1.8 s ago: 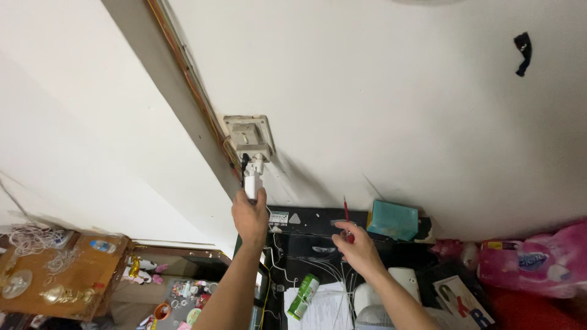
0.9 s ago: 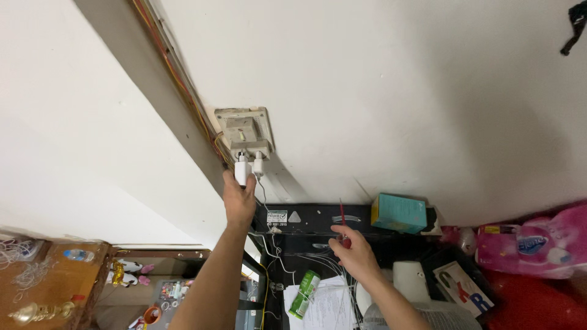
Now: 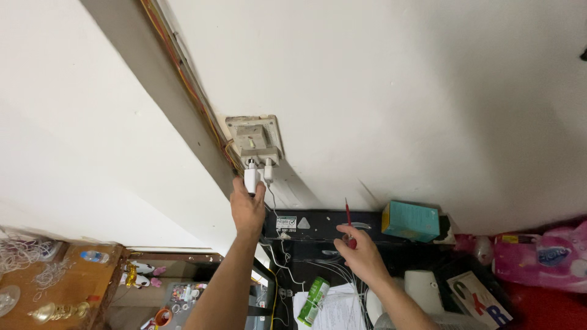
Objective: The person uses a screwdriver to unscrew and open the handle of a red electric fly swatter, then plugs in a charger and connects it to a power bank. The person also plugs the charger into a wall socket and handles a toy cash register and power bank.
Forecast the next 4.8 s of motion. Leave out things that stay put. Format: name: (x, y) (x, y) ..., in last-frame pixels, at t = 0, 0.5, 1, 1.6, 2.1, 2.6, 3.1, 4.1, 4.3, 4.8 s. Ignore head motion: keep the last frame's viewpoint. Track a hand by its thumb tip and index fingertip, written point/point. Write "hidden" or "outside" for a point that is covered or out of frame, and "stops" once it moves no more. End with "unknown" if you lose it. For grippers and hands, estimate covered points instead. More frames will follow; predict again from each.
white USB wall charger: (251, 179) (257, 183) (253, 175) (246, 170) (247, 175) (256, 161) (256, 161) hidden hidden hidden
red screwdriver: (349, 229) (353, 233) (354, 235) (357, 237) (357, 234) (361, 231) (414, 259) (467, 313) (467, 316) outside
black power plug with cord: hidden hidden hidden hidden (237, 189) (259, 206) (368, 245) (431, 282) (425, 284) hidden
left hand: (262, 184)/(249, 186) (267, 189)/(251, 186) (263, 181)/(249, 185) (257, 174)/(242, 180) (243, 185)/(235, 184) (263, 215)/(256, 208) (373, 246)/(369, 235) (428, 289)/(434, 282) (421, 289)/(424, 285) (456, 289)/(451, 282)
right hand: (336, 241)/(338, 228) (339, 245)/(342, 232) (340, 246)/(344, 234) (343, 249)/(347, 236) (340, 245)/(344, 233) (346, 243)/(348, 230) (397, 270)/(401, 257) (449, 312)/(456, 307) (450, 316)/(456, 311) outside

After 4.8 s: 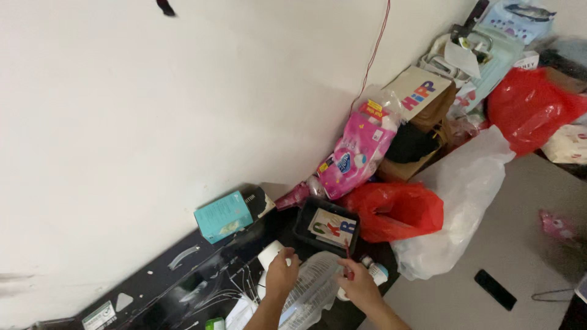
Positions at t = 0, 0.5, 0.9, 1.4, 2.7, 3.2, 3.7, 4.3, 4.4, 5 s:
red screwdriver: (349, 262) (413, 238) (516, 224) outside outside outside outside outside outside outside
left hand: (295, 254)/(292, 249) (342, 215)/(326, 197) (431, 179)/(412, 148) (518, 199)/(494, 165) outside outside outside outside outside outside
right hand: (335, 275)/(338, 264) (404, 239)/(402, 227) (502, 216)/(494, 206) outside outside outside outside outside outside outside

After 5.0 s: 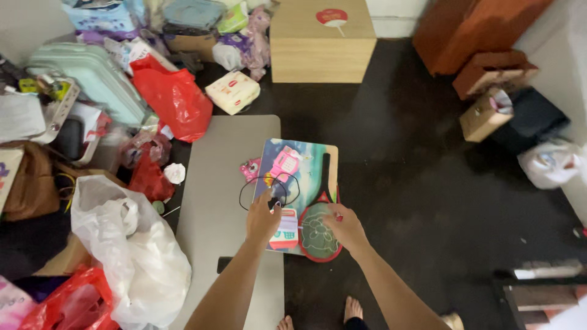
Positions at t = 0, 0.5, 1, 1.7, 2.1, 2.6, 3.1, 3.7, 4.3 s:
red screwdriver: (338, 205) (315, 182) (305, 199) (310, 205) (312, 188) (286, 199) (257, 216) (191, 257) outside
lilac power bank: (287, 223) (287, 223) (287, 223) (281, 216) (277, 212) (267, 238) (247, 258) outside outside
left hand: (278, 205)/(270, 189) (264, 201)/(253, 192) (275, 225)/(266, 209) (282, 230)/(276, 210) (287, 223)/(267, 208) (272, 241)/(271, 232) (255, 257)/(247, 245) (186, 323)/(177, 321) outside
right hand: (325, 217)/(329, 207) (310, 198)/(310, 187) (302, 212)/(300, 202) (306, 217)/(305, 208) (307, 203)/(305, 196) (287, 212)/(283, 206) (259, 235)/(254, 229) (202, 279)/(194, 272) outside

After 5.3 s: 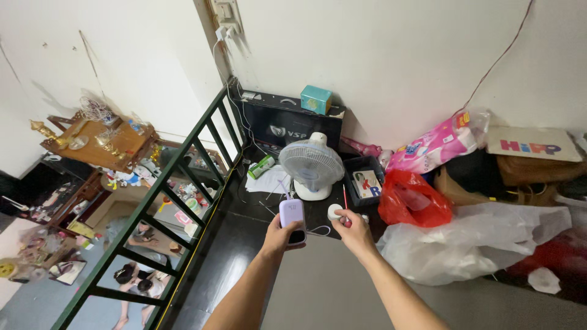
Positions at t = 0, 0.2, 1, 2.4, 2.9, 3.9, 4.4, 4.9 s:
red screwdriver: (346, 207) (340, 195) (298, 145) (266, 115) (256, 135) (261, 156) (263, 158) (260, 166)
lilac power bank: (293, 221) (291, 210) (253, 156) (235, 119) (237, 139) (258, 165) stops
left hand: (300, 222)/(295, 213) (298, 212)/(294, 204) (256, 158)/(258, 154) (234, 115)/(240, 117) (238, 136)/(241, 136) (259, 171)/(262, 167) (255, 168)/(258, 164) (256, 165)/(256, 162)
right hand: (333, 221)/(337, 212) (328, 209)/(331, 201) (286, 154)/(290, 149) (256, 123)/(262, 119) (252, 140)/(252, 134) (254, 167)/(258, 160) (258, 168)/(260, 163) (255, 175)/(256, 169)

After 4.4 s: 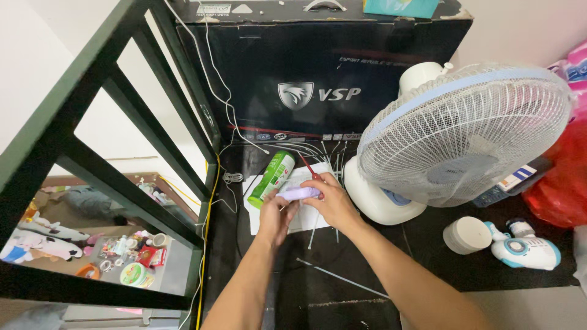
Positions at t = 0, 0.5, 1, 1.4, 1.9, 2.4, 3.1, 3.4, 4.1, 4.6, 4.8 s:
red screwdriver: (311, 171) (308, 195) (323, 206) (330, 215) (349, 247) (370, 252) (385, 273) (405, 288) hidden hidden hidden
lilac power bank: (298, 194) (290, 204) (301, 206) (310, 216) (329, 225) (352, 226) (364, 247) (387, 254) (394, 274) (386, 269) (390, 268)
coiled white charging cable: (357, 213) (357, 213) (357, 213) (357, 213) (357, 213) (357, 213) (357, 213) (357, 213) (360, 232) (345, 249) (342, 238)
left hand: (284, 200)/(282, 185) (287, 193)/(277, 183) (299, 195)/(289, 187) (310, 203)/(300, 194) (333, 212)/(324, 202) (354, 217)/(345, 210) (365, 239)/(357, 232) (355, 237)/(345, 231) (354, 238)/(344, 237) (338, 242)/(333, 243) (335, 236)/(328, 238)
right hand: (304, 201)/(303, 186) (302, 222)/(298, 205) (304, 218)/(308, 200) (312, 222)/(319, 212) (332, 228)/(338, 221) (354, 228)/(355, 229) (366, 247)/(369, 253) (387, 256)/(388, 262) (396, 277)/(398, 276) (388, 272)/(391, 269) (390, 271)/(392, 270)

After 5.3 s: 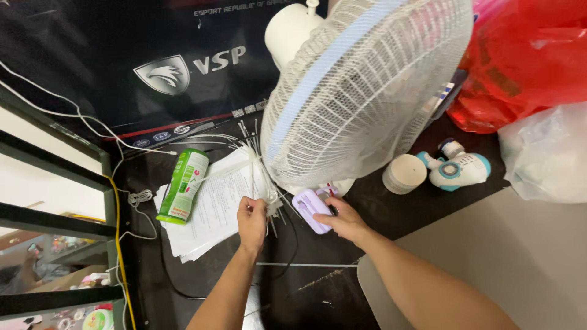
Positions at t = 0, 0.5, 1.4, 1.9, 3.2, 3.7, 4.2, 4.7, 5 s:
red screwdriver: (331, 192) (329, 198) (328, 224) (335, 217) (345, 232) (355, 242) (355, 241) (345, 222) (339, 211)
lilac power bank: (313, 211) (311, 206) (313, 237) (321, 232) (320, 235) (322, 235) (327, 241) (329, 244) (331, 235)
coiled white charging cable: (271, 202) (230, 192) (232, 267) (238, 248) (233, 236) (236, 234) (238, 237) (236, 239) (265, 244)
left hand: (262, 202)/(258, 209) (217, 199)/(224, 187) (272, 226)/(265, 223) (279, 222)/(285, 218) (287, 231)/(288, 226) (290, 230)/(291, 226) (295, 235)/(296, 231) (287, 237)/(291, 229) (256, 235)/(258, 220)
right hand: (315, 216)/(320, 208) (311, 212)/(318, 201) (317, 246)/(318, 233) (325, 241)/(325, 224) (327, 241)/(324, 228) (328, 241)/(325, 230) (332, 246)/(330, 234) (333, 250)/(331, 239) (340, 243)/(339, 228)

